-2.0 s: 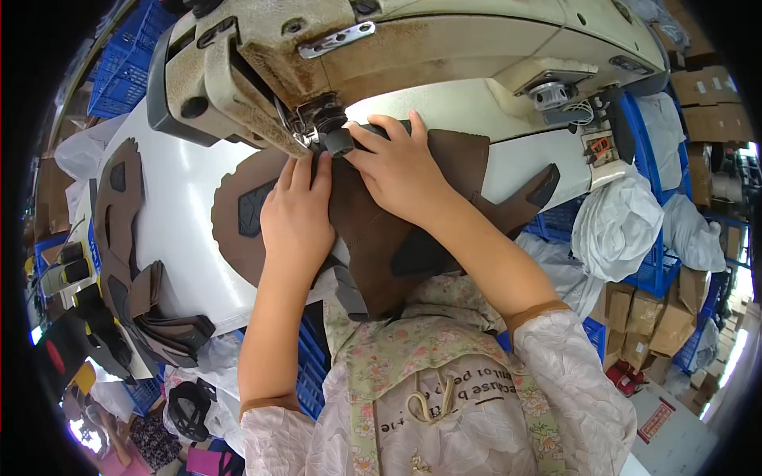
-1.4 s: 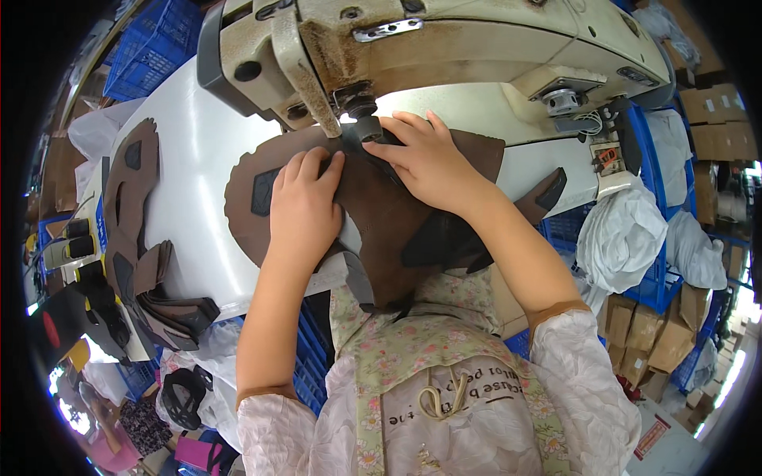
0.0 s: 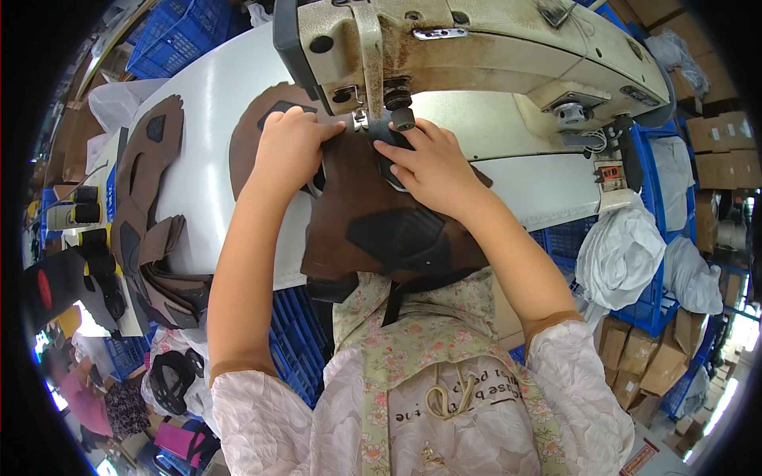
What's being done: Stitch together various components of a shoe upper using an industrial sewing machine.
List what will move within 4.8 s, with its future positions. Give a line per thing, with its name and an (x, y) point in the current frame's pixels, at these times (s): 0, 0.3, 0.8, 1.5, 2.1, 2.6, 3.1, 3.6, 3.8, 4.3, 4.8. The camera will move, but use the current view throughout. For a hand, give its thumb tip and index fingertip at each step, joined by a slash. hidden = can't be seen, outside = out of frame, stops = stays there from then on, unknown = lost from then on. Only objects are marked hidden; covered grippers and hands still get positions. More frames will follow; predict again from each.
brown shoe upper with black patches: (363, 190) (362, 189) (359, 190) (350, 175) (360, 174) (363, 163) (361, 160) (356, 168) (356, 169) (352, 165) (345, 161)
left hand: (309, 143)/(339, 123) (332, 154)/(334, 133) (340, 169)/(335, 133) (333, 154)/(329, 125) (342, 182)/(333, 141) (346, 163)/(332, 129) (339, 148)/(330, 124) (327, 129)/(327, 120) (328, 131)/(326, 125) (324, 123)/(323, 119) (321, 115)/(327, 104)
right hand: (396, 168)/(380, 149) (411, 181)/(397, 158) (398, 186)/(383, 163) (386, 164)/(377, 140) (389, 178)/(390, 151) (388, 158)/(388, 134) (384, 156)/(390, 138) (384, 171)/(392, 151) (379, 181)/(385, 154) (373, 171)/(383, 147) (370, 158)/(383, 138)

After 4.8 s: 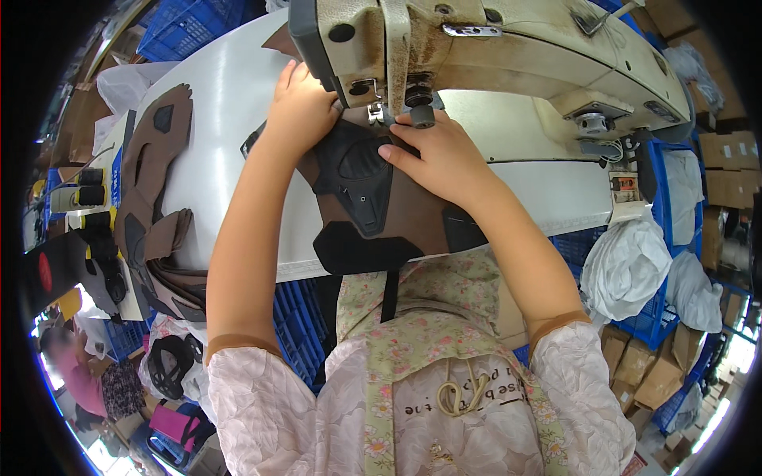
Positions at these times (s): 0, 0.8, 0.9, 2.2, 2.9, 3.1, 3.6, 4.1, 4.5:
brown shoe upper with black patches: (357, 155) (355, 177) (359, 176) (334, 136) (317, 143) (314, 140) (308, 136) (311, 132) (313, 132)
left hand: (335, 106)/(342, 94) (352, 142)/(342, 116) (354, 141)/(344, 116) (376, 180)/(395, 150) unknown
right hand: (384, 153)/(398, 133) (406, 143)/(407, 130) (407, 139)/(405, 127) (408, 147)/(398, 126) (404, 144)/(406, 122) (403, 142)/(395, 111) (401, 137)/(401, 111) (402, 138)/(409, 119) (408, 134)/(396, 109)

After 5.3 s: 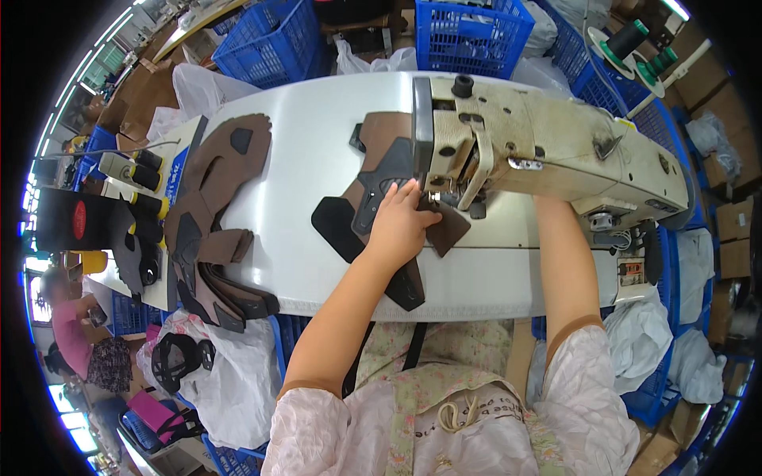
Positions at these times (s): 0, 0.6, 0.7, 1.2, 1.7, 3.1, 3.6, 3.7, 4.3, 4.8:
brown shoe upper with black patches: (381, 184) (413, 205) (419, 203) (406, 190) (405, 191) (400, 186) (391, 180) (390, 178) (371, 165) (366, 159)
left hand: (417, 225)/(435, 217) (393, 209)/(419, 212) (389, 209)/(417, 210) (410, 242)/(428, 220) (389, 227)/(418, 212) (387, 222)/(417, 213) (390, 217)/(417, 207) (388, 214)/(417, 205) (380, 206)/(410, 199) (383, 204)/(411, 199)
right hand: (503, 131)/(506, 122) (524, 208)/(523, 191) (522, 221)/(517, 196) (476, 257)/(471, 230) (450, 237)/(441, 216) (457, 239)/(447, 216) (458, 235)/(450, 214) (457, 234)/(448, 217) (453, 237)/(459, 231) (450, 227)/(454, 223)

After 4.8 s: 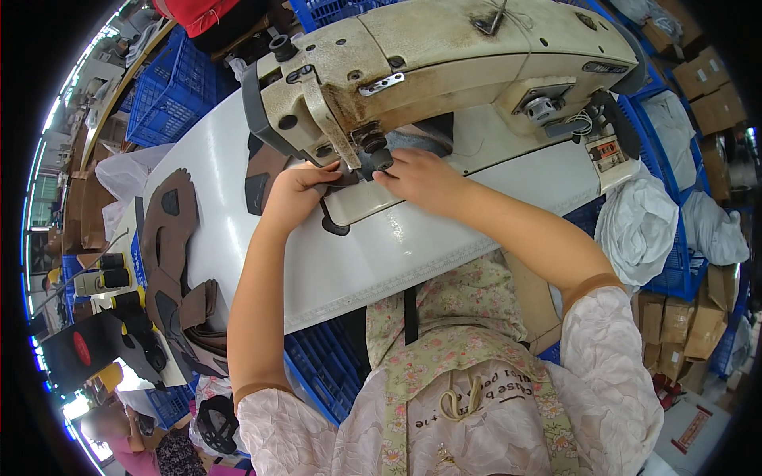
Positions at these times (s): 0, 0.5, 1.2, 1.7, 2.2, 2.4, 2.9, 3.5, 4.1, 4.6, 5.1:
brown shoe upper with black patches: (276, 161) (270, 161) (266, 163) (264, 162) (258, 161) (257, 161) (255, 161) (255, 161) (254, 161) (254, 160) (253, 171)
left hand: (314, 194)/(338, 176) (320, 190)/(336, 175) (317, 193)/(338, 176) (320, 187)/(340, 172) (320, 179)/(336, 164) (320, 177)/(336, 162) unknown
right hand: (388, 186)/(391, 179) (388, 185)/(385, 178) (385, 186)/(369, 174) (379, 181)/(366, 171) (379, 177)/(384, 176) (378, 177)/(380, 176) (364, 170)/(367, 158) (363, 171)/(369, 159) (364, 171)/(371, 160) (374, 174)/(378, 169) (391, 200)/(383, 188)

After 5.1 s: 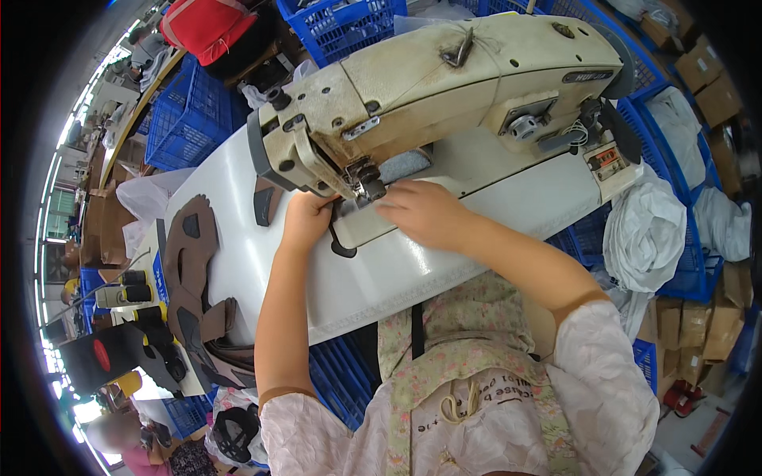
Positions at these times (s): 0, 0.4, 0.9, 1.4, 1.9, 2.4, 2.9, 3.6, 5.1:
brown shoe upper with black patches: (268, 196) (268, 193) (271, 201) (270, 204) (282, 203) (284, 205) (282, 199) (264, 200) (247, 255)
orange thread snips: (604, 158) (604, 158) (604, 158) (603, 168) (569, 189) (303, 242) (376, 258) (326, 218) hidden
left hand: (326, 204)/(342, 187) (326, 201)/(340, 186) (327, 203)/(336, 191) (315, 206)/(326, 194) (338, 209)/(341, 200) (370, 213)/(361, 192) (335, 219)/(328, 192) (300, 226)/(295, 201) (283, 227)/(286, 208)
right hand: (395, 222)/(387, 211) (642, 99)/(637, 92) (621, 36)/(624, 54) (601, 176)/(597, 164) (577, 172)/(570, 171) (300, 243)/(334, 162) (358, 252)/(357, 212) (325, 193)/(316, 205) (578, 86)/(582, 83)

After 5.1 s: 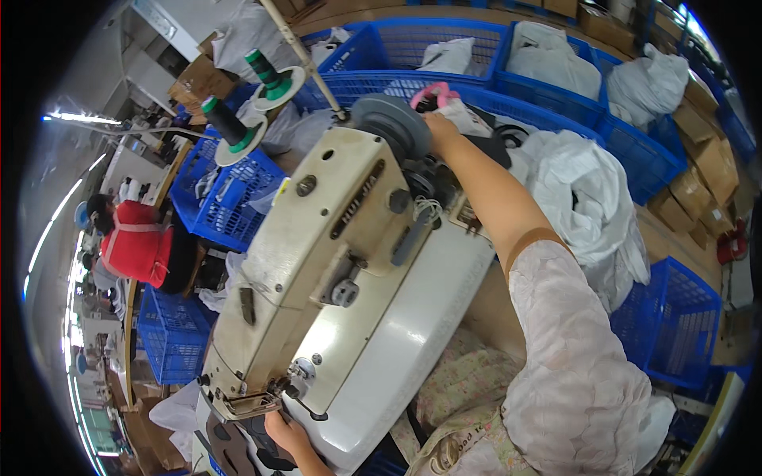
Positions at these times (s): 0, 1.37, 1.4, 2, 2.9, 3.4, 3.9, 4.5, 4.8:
brown shoe upper with black patches: (268, 443) outside outside (364, 449) (372, 450) (370, 436) (374, 439) (377, 441) (380, 443)
dark gray fabric panel: hidden outside outside (399, 325) (358, 404) (334, 396) (339, 406) (329, 392) (330, 396)
left hand: (280, 413)/(274, 400) outside outside (346, 403)/(330, 410) (343, 406)/(335, 409) (319, 401)/(318, 409) (324, 399)/(317, 397) (337, 404)/(319, 387) (340, 408)/(323, 392)
right hand: (411, 140)/(416, 131) outside outside (412, 348)/(403, 340) (373, 385)/(356, 366) (343, 374)/(342, 370) (358, 394)/(341, 379) (361, 397)/(342, 382) (363, 405)/(343, 387)

